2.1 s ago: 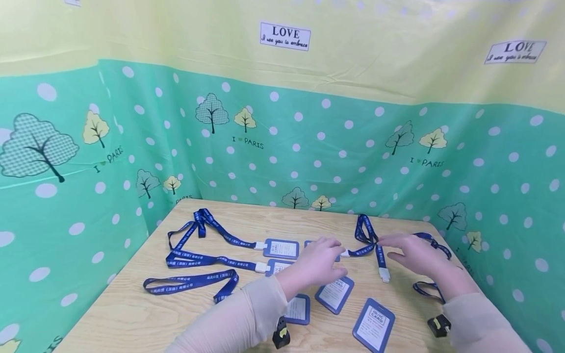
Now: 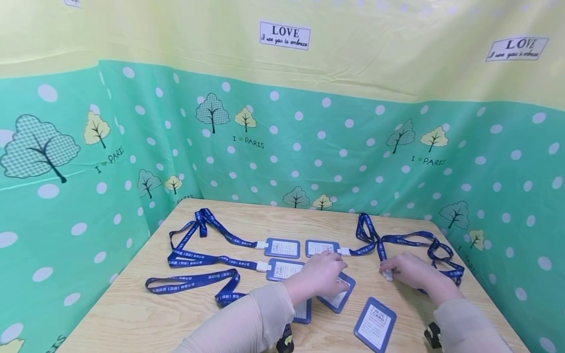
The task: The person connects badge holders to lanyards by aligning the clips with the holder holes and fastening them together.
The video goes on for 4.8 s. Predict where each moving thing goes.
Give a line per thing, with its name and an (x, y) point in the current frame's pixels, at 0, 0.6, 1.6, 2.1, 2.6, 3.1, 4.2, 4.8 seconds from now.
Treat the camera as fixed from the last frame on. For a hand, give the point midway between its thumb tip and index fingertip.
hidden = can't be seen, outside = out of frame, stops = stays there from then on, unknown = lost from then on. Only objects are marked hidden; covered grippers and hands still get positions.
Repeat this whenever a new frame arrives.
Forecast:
blue printed lanyard with white clip: (407, 239) (408, 240) (410, 241) (415, 245) (417, 249) (418, 250) (424, 253) (424, 253)
left hand: (347, 279) (347, 278) (344, 277) (341, 277) (337, 275) (335, 272) (340, 268) (338, 274)
right hand: (386, 277) (387, 277) (376, 279) (367, 278) (358, 276) (356, 275) (360, 271) (360, 271)

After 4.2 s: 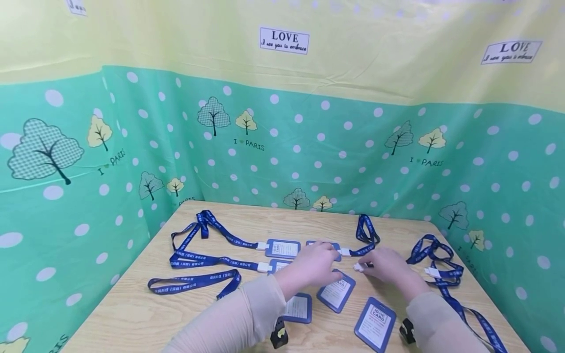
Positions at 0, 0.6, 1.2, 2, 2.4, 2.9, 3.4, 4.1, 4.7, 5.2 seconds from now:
blue badge holder with white card: (336, 291) (336, 291) (336, 291) (342, 289) (342, 288) (339, 282) (336, 278) (332, 275) stops
left hand: (340, 268) (338, 273) (338, 292) (338, 302) (335, 300) (327, 293) (322, 288) (322, 280) stops

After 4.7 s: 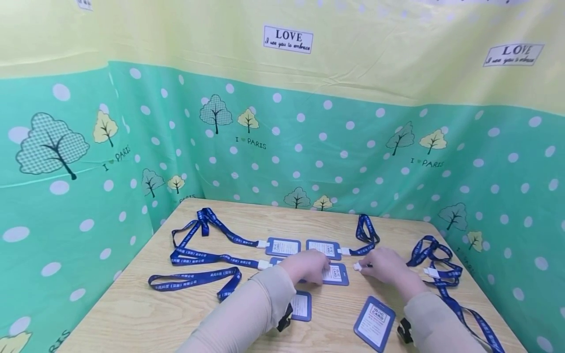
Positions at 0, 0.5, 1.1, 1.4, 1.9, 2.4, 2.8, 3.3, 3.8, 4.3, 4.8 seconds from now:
right hand: (359, 273) (360, 276) (361, 279) stops

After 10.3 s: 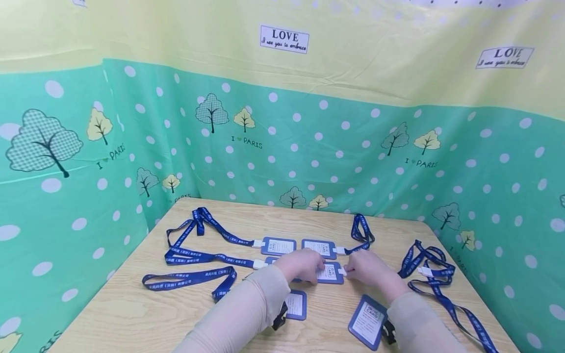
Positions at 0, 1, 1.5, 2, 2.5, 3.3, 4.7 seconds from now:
blue badge holder with white card: (328, 273) (325, 269) (324, 269) (324, 270) (313, 269) stops
blue printed lanyard with white clip: (410, 260) (407, 260) (407, 261) (410, 259) (397, 267) stops
left hand: (319, 280) (316, 277) (315, 276) (317, 274) (322, 258) (332, 246) (346, 260)
right hand: (343, 276) (340, 272) (339, 273) (343, 263) (353, 248) (380, 230) (417, 250)

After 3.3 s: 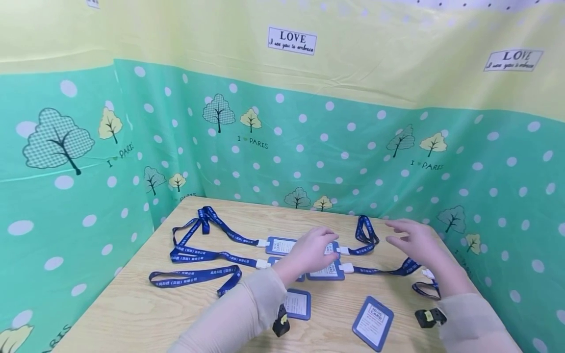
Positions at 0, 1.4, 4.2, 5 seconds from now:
left hand: (337, 247) (351, 260) (357, 275) (354, 282)
right hand: (385, 231) (422, 252) (419, 268) (407, 272)

